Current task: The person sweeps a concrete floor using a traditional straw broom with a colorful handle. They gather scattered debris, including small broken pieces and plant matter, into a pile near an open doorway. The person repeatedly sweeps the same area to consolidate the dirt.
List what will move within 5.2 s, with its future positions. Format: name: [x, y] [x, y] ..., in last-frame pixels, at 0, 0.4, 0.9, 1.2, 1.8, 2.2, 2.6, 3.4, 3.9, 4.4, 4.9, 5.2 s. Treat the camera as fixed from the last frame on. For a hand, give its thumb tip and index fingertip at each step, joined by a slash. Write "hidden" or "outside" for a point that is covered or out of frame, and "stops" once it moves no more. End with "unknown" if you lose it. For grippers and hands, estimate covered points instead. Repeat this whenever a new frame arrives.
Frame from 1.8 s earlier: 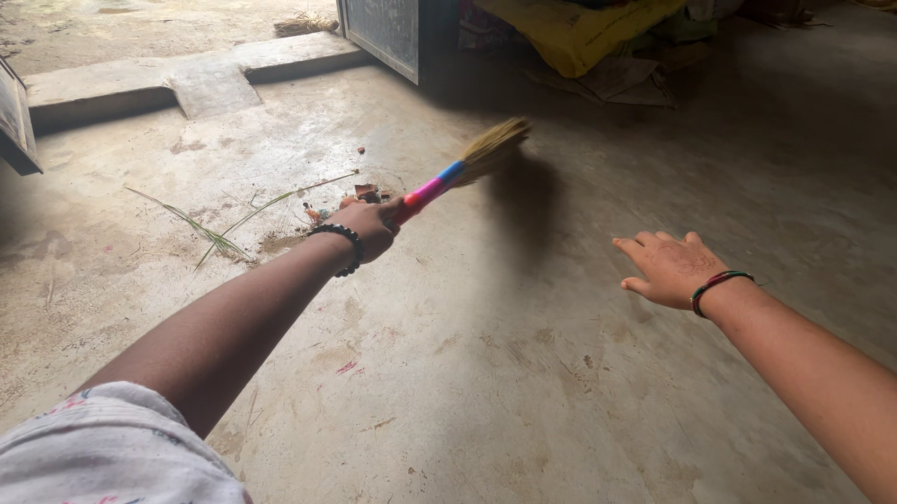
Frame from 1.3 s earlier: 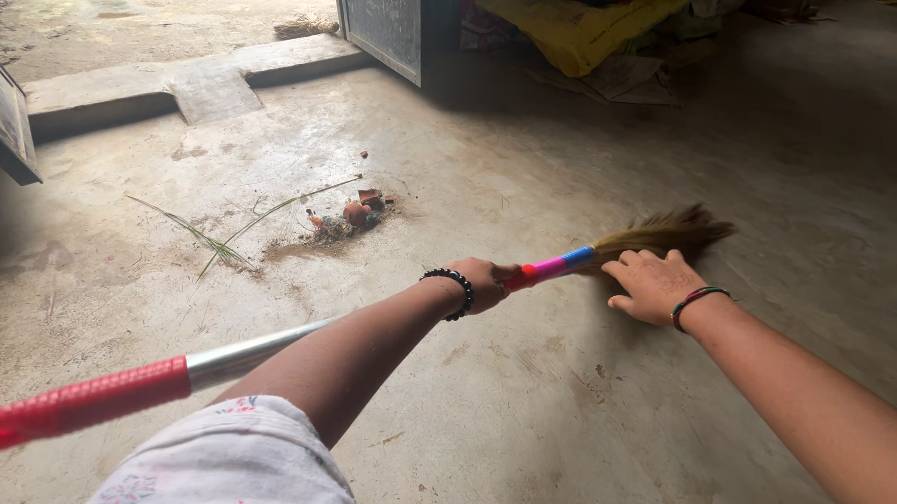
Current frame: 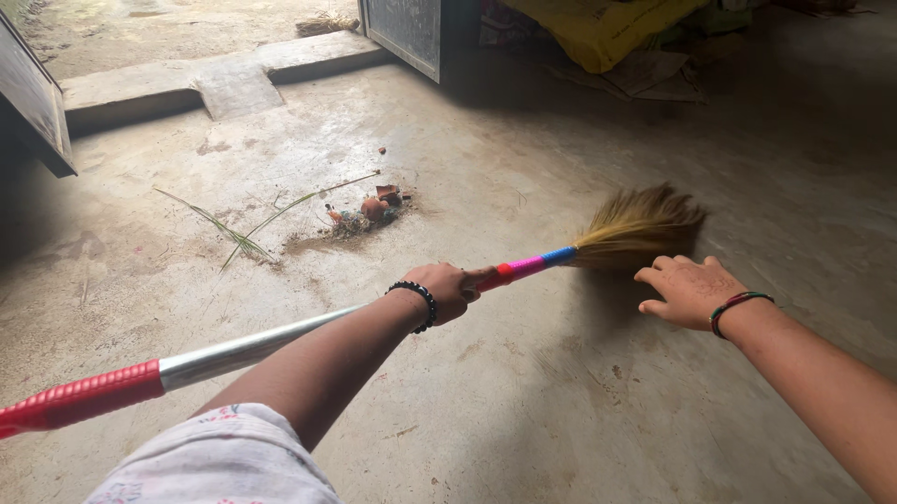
straw broom with colorful handle: [479, 281] [410, 259] [377, 227] [420, 231] [485, 222] [543, 169] [600, 175] [596, 220] [601, 252] [550, 228] [607, 234] [558, 231]
left hand: [470, 293]/[492, 267] [406, 270]/[422, 244] [366, 249]/[386, 215] [413, 245]/[436, 219] [492, 233]/[485, 184] [549, 166]/[545, 169] [545, 222]/[535, 188] [387, 251]/[383, 219] [377, 243]/[370, 213] [369, 236]/[362, 198] [363, 241]/[354, 212] [361, 242]/[352, 216]
right hand: [643, 308]/[642, 281] [641, 308]/[638, 288] [639, 302]/[637, 280] [617, 299]/[615, 273] [445, 304]/[463, 260] [525, 226]/[530, 206] [597, 213]/[601, 183] [588, 236]/[612, 199] [594, 266]/[603, 227] [540, 240]/[551, 211] [595, 243]/[616, 218] [550, 244]/[563, 214]

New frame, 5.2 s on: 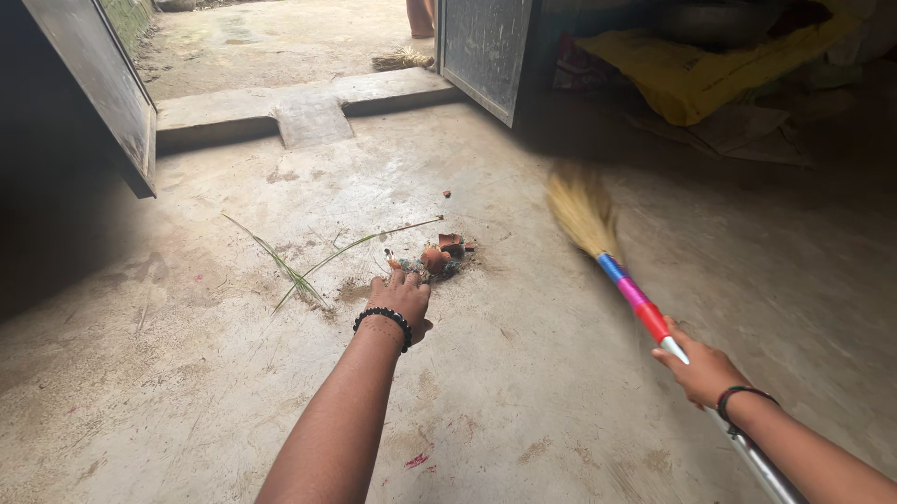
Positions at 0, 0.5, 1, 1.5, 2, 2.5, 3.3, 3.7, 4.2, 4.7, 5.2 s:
straw broom with colorful handle: [664, 337] [635, 316] [751, 355] [614, 319] [520, 255] [524, 269] [471, 302] [448, 301] [383, 268] [527, 311] [422, 283]
left hand: [428, 327]/[420, 294] [422, 329]/[414, 293] [427, 337]/[417, 302] [427, 346]/[416, 314] [535, 275]/[521, 294] [510, 320]/[498, 287] [439, 331]/[449, 296] [420, 335]/[434, 296] [361, 306]/[373, 269] [493, 339]/[512, 306] [399, 316]/[409, 286]
right hand: [655, 354]/[669, 315] [627, 331]/[637, 289] [729, 362]/[761, 335] [602, 335]/[615, 298] [518, 269]/[524, 247] [508, 270]/[513, 276] [510, 338]/[525, 281] [596, 375]/[581, 320] [578, 361]/[568, 309] [605, 343]/[606, 271] [611, 345]/[600, 282]

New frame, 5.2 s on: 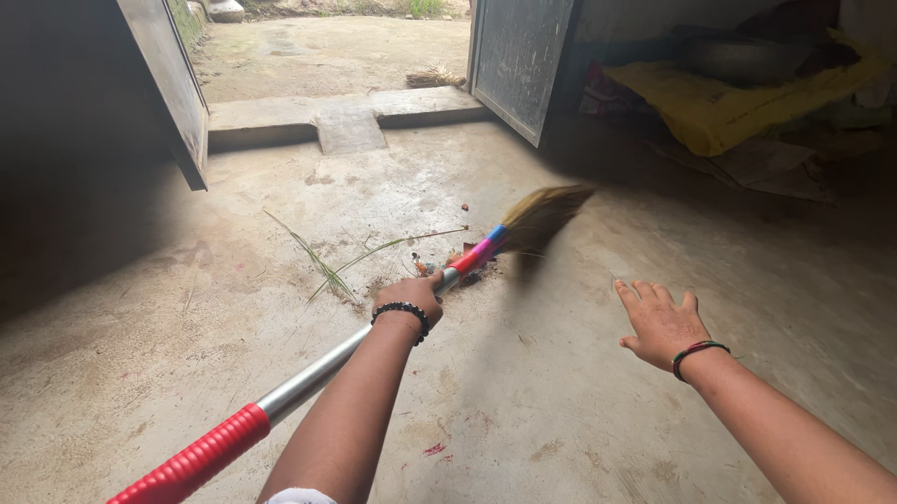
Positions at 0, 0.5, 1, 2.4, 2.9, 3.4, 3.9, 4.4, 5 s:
straw broom with colorful handle: [454, 273] [478, 274] [497, 297] [430, 276] [459, 284] [444, 306] [468, 306] [472, 327] [483, 316]
left hand: [432, 300]/[442, 275] [443, 305]/[462, 276] [470, 321]/[486, 293] [406, 307]/[419, 281] [433, 318]/[441, 287] [424, 335]/[427, 308] [440, 341]/[447, 310] [451, 350]/[455, 323] [460, 350]/[462, 318]
right hand: [626, 342]/[619, 284] [614, 333]/[610, 273] [605, 344]/[598, 286] [611, 359]/[601, 297] [610, 357]/[601, 296] [622, 360]/[612, 296] [614, 358]/[605, 297] [622, 369]/[610, 302] [621, 363]/[609, 301]

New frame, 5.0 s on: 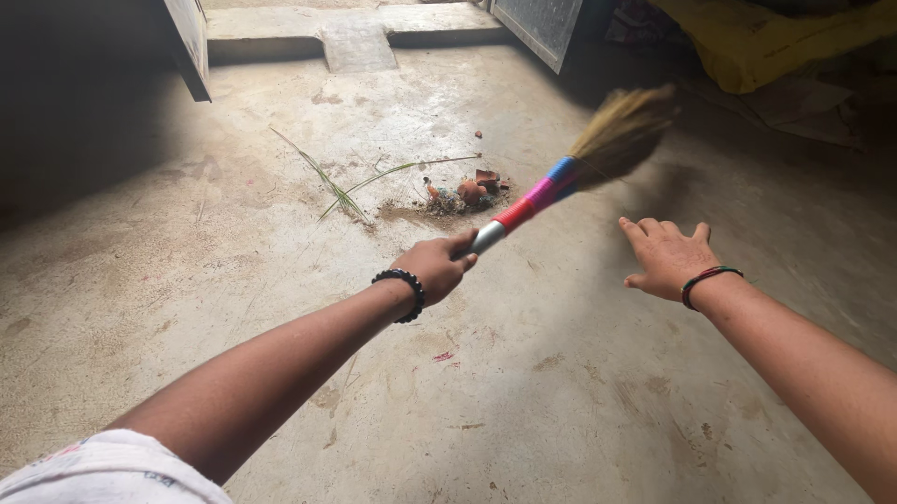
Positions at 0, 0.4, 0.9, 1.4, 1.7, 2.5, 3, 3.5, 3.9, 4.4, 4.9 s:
straw broom with colorful handle: [499, 227] [503, 269] [441, 203] [558, 212] [626, 222] [712, 271] [721, 272] [871, 259] [815, 252] [699, 230] [737, 220]
left hand: [476, 258]/[477, 230] [477, 291]/[482, 268] [424, 232]/[424, 211] [530, 261]/[507, 227] [602, 300]/[582, 248] [481, 243]/[492, 216] [558, 248]/[565, 229] [620, 215]/[623, 202] [599, 206]/[599, 204] [544, 202]/[542, 202] [521, 194]/[521, 190]
right hand: [630, 281]/[625, 222] [624, 287]/[617, 225] [586, 293]/[592, 254] [523, 225]/[513, 268] [585, 252]/[587, 261] [705, 305]/[727, 311] [714, 313]/[734, 285] [874, 293]/outside [791, 280]/[831, 252] [690, 268]/[709, 226] [729, 260]/[749, 222]

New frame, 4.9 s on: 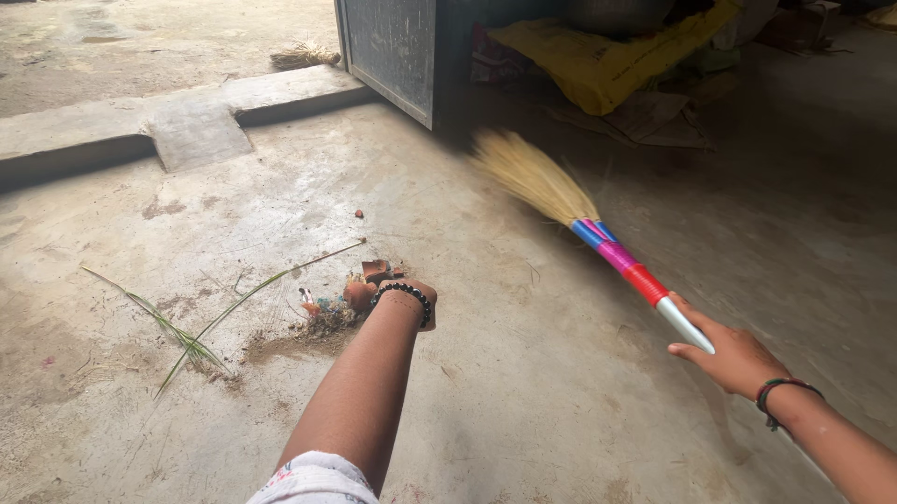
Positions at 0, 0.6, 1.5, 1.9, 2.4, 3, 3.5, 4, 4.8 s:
straw broom with colorful handle: [663, 301] [578, 305] [620, 304] [531, 302] [648, 300] [538, 274] [552, 276] [710, 290] outside
left hand: [414, 322]/[416, 311] [408, 298]/[408, 259] [433, 257]/[425, 202] [419, 258]/[412, 201] [435, 259]/[432, 207] [431, 301]/[426, 258] [478, 305]/[454, 292] [559, 290]/[529, 269] outside
right hand: [671, 354]/[676, 299] [583, 354]/[581, 299] [617, 348]/[625, 301] [542, 349]/[541, 298] [648, 346]/[658, 292] [532, 319]/[542, 272] [559, 320]/[561, 264] [711, 336]/[724, 277] outside

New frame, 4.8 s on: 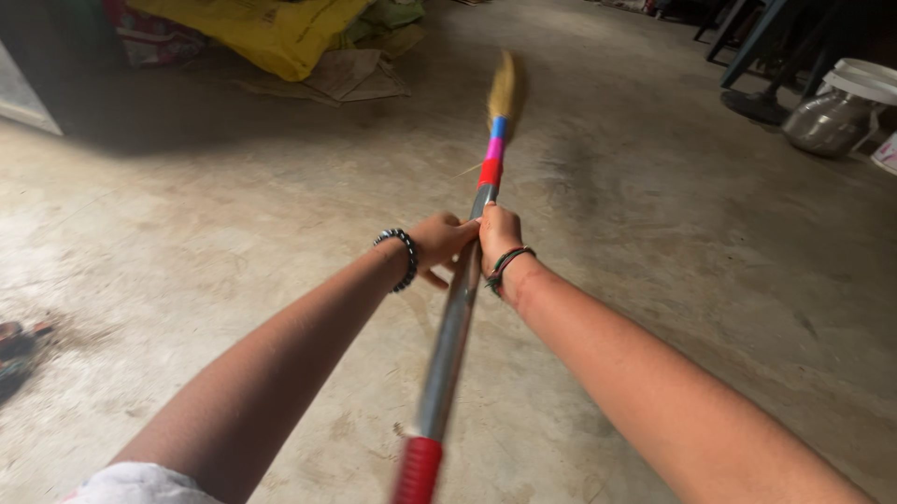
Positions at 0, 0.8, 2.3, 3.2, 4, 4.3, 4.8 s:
straw broom with colorful handle: [486, 189] [502, 248] [498, 225] [583, 247] [669, 281] [635, 278] [673, 255]
left hand: [487, 216]/[477, 244] [493, 285]/[469, 279] [476, 252]/[476, 229] [623, 293]/[595, 299] [463, 227]/[457, 203] [468, 235]/[462, 216] [449, 222]/[439, 202]
right hand: [487, 198]/[472, 208] [563, 277]/[568, 268] [640, 292]/[641, 272] [588, 288]/[588, 279] [668, 321]/[691, 289] [647, 315]/[659, 284] [689, 294]/[701, 256]

